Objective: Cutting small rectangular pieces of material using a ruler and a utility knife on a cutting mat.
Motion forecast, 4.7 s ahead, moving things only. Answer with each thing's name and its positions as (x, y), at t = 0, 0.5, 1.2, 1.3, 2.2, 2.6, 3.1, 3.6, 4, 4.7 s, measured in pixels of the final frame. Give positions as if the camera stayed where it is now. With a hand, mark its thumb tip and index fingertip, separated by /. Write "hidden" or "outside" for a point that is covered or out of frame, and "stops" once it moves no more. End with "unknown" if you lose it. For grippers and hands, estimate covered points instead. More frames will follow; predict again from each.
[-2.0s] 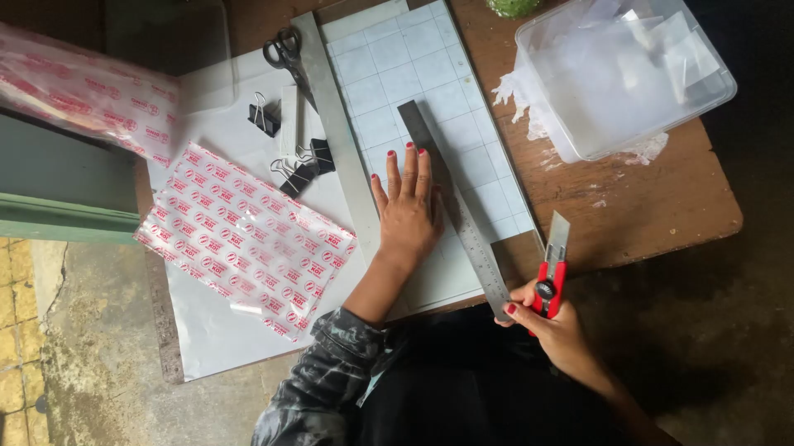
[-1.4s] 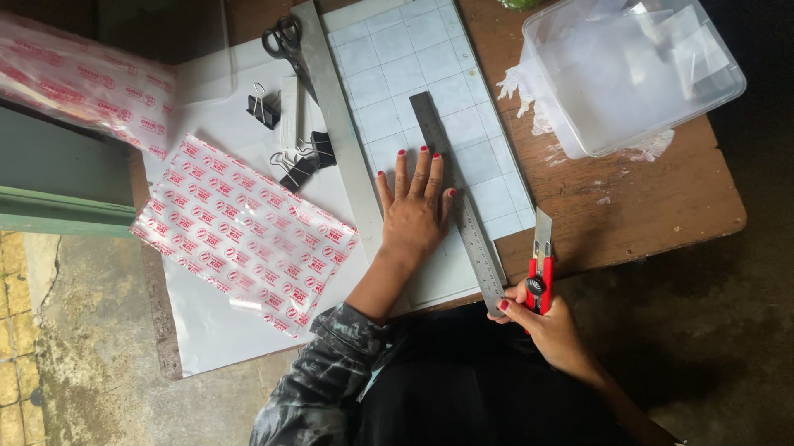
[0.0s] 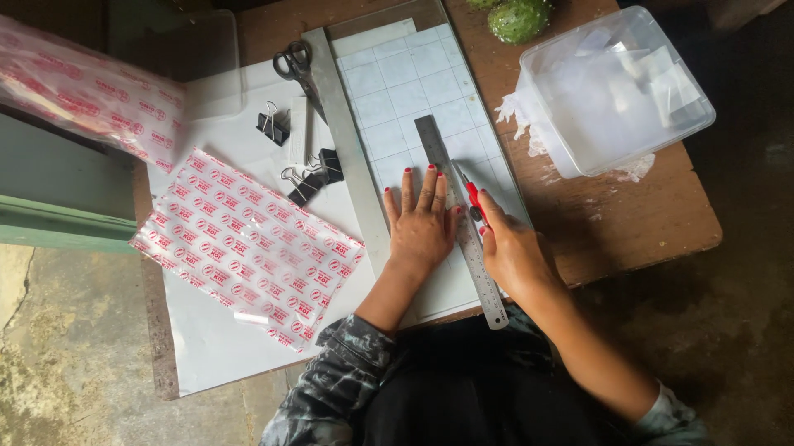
red utility knife: (473, 198) (474, 208) (490, 249) (504, 245) (447, 141) (476, 140) (479, 179) (449, 151) (473, 143) (488, 228)
right hand: (487, 231)/(480, 195) (489, 245)/(480, 209) (512, 301)/(504, 253) (516, 287)/(505, 242) (480, 175)/(478, 159) (493, 176)/(505, 161) (495, 210)/(494, 179) (484, 183)/(483, 166) (498, 180)/(505, 166) (505, 267)/(494, 229)

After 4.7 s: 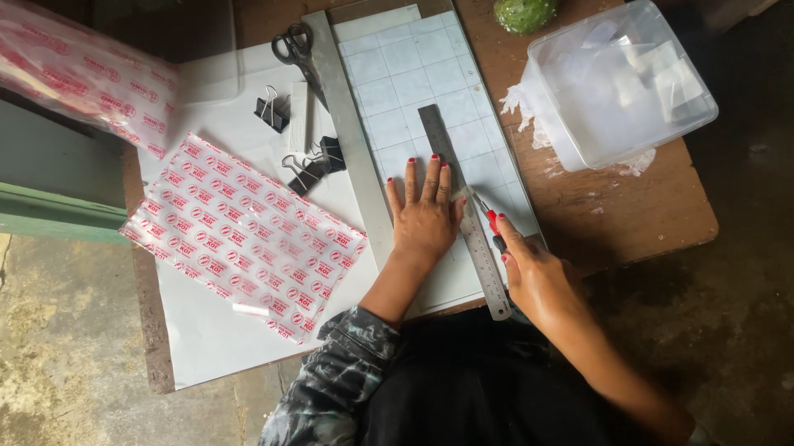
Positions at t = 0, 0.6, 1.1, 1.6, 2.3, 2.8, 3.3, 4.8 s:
short steel ruler: (464, 212) (465, 215) (465, 214) (464, 214) (464, 213) (466, 212) (461, 217) (560, 176)
red utility knife: (491, 221) (522, 225) (469, 147) (506, 120) (495, 133) (665, 66) (529, 272) (670, 291)
clear plastic sheet: hidden hidden hidden hidden hidden hidden (441, 206) (463, 182)
left hand: (460, 202)/(445, 167) (461, 202)/(445, 168) (461, 202)/(445, 166) (462, 202)/(445, 169) (462, 202)/(446, 169) (458, 199)/(446, 166) (447, 223)/(428, 189) (485, 218)/(464, 181)
right hand: (508, 259)/(498, 221) (528, 249)/(528, 212) (492, 177)/(497, 164) (514, 163)/(518, 150) (526, 161)/(524, 148) (647, 103)/(678, 84) (501, 309)/(501, 306) (594, 314)/(615, 314)

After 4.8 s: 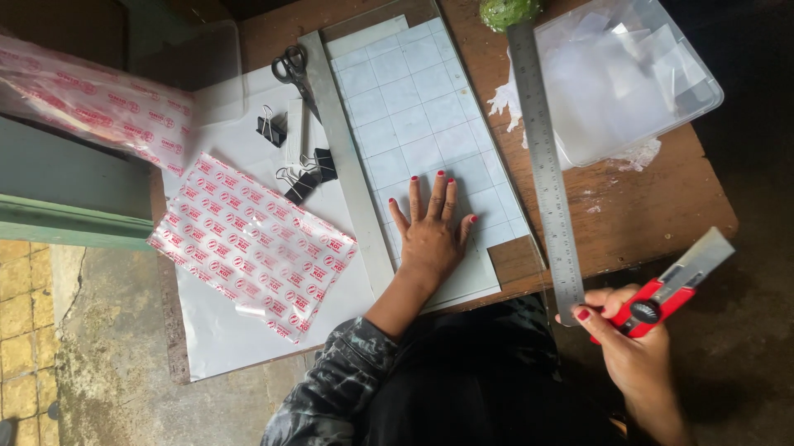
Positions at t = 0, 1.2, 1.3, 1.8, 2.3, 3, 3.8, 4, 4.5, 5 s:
short steel ruler: (546, 173) (456, 221) stops
red utility knife: (664, 291) (533, 279) (532, 278) (527, 276) (473, 199) (459, 204) (506, 227) (486, 177) (461, 153) (625, 70)
left hand: (472, 218)/(451, 182) (447, 208)/(435, 175) (448, 208)/(435, 175) (449, 210)/(434, 175) (450, 208)/(439, 174) (450, 206)/(438, 175) (448, 208)/(438, 175) (451, 209)/(438, 175) (426, 203)/(420, 171) (429, 208)/(431, 182)
right hand: (584, 316)/(605, 316) (500, 317)/(510, 321) (501, 316)/(511, 320) (498, 314)/(507, 317) (488, 233)/(484, 195) (478, 239)/(474, 196) (515, 267)/(517, 226) (490, 203)/(503, 188) (488, 192)/(490, 177) (604, 116)/(636, 107)

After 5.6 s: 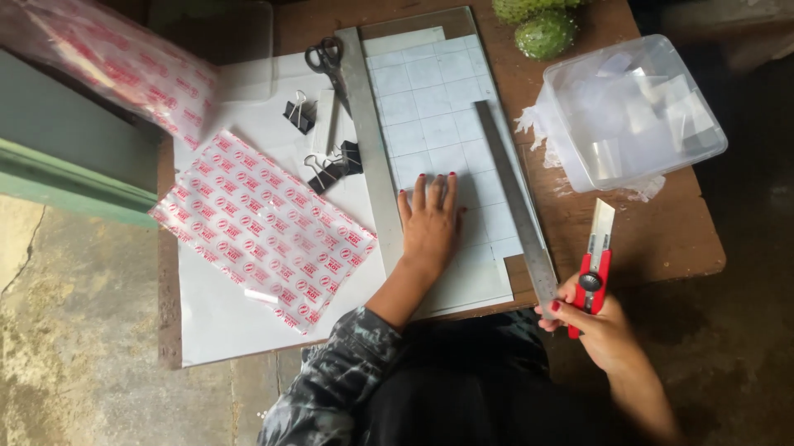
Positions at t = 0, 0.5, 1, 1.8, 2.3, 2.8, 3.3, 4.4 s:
red utility knife: (593, 269) (573, 265) (577, 257) (574, 262) (572, 261) (558, 265) (558, 264) (583, 277)
clear plastic sheet: hidden hidden hidden (282, 231) (293, 244) (257, 256) (325, 154) (413, 225)
left hand: (461, 210)/(451, 175) (440, 174)/(448, 170) outside (262, 198)/(243, 184) (270, 244)/(260, 216) (247, 238)/(197, 206) (310, 132)/(274, 77) (411, 240)/(407, 211)
right hand: (552, 306)/(563, 300) (539, 296)/(551, 296) (542, 296)/(555, 293) (537, 291)/(547, 293) (537, 292)/(546, 291) (530, 294)/(540, 299) (531, 296)/(539, 301) (543, 299)/(552, 302)

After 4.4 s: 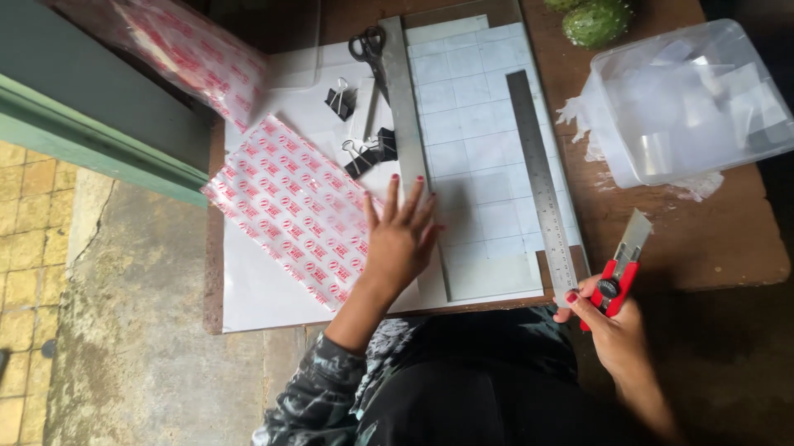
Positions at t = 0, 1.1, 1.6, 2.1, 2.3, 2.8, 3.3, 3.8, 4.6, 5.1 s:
short steel ruler: (542, 191) (611, 164) (528, 205) (508, 215) (506, 215) (503, 218) (501, 219) (505, 215) stops
red utility knife: (617, 273) (703, 303) (613, 295) (574, 291) (570, 287) (565, 288) (564, 289) (560, 287) (525, 191) (524, 209)
clear plastic sheet: (440, 211) (501, 187) stops
left hand: (438, 226)/(435, 197) (507, 225)/(499, 184) (499, 220)/(496, 181) (496, 209)/(494, 175) (497, 209)/(495, 176) (498, 212)/(495, 177) stops
right hand: (571, 294)/(581, 297) (625, 314)/(642, 315) (563, 312)/(575, 314) (538, 316)/(543, 318) (533, 316)/(540, 319) (532, 317)/(537, 322) (530, 317)/(535, 324) (529, 318)/(532, 322) (536, 226)/(531, 188) (539, 251)/(529, 211)

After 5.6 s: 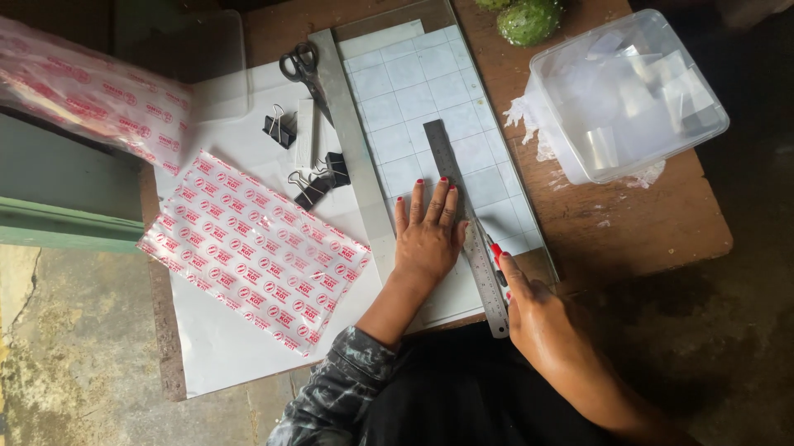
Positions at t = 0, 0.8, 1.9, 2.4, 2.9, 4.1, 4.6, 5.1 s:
short steel ruler: (468, 228) (469, 229) (468, 229) (489, 226) (662, 168) (472, 228) stops
red utility knife: (495, 251) (461, 155) (655, 161) (578, 281) (738, 323) (554, 287) (543, 287) (537, 288)
clear plastic sheet: (459, 201) hidden hidden (442, 232) (470, 198) stops
left hand: (465, 225)/(453, 189) (464, 223)/(455, 189) (450, 229)/(441, 193) (451, 245)/(431, 207) (478, 238)/(457, 200) (460, 221)/(444, 184) (468, 231)/(453, 193) (470, 230)/(454, 193)
right hand: (513, 299)/(501, 256) (492, 190)/(492, 174) (610, 192)/(619, 199) (533, 322)/(552, 320) (641, 329)/(666, 333) (520, 326)/(534, 327) (512, 326)/(524, 329) (514, 325)/(518, 324)

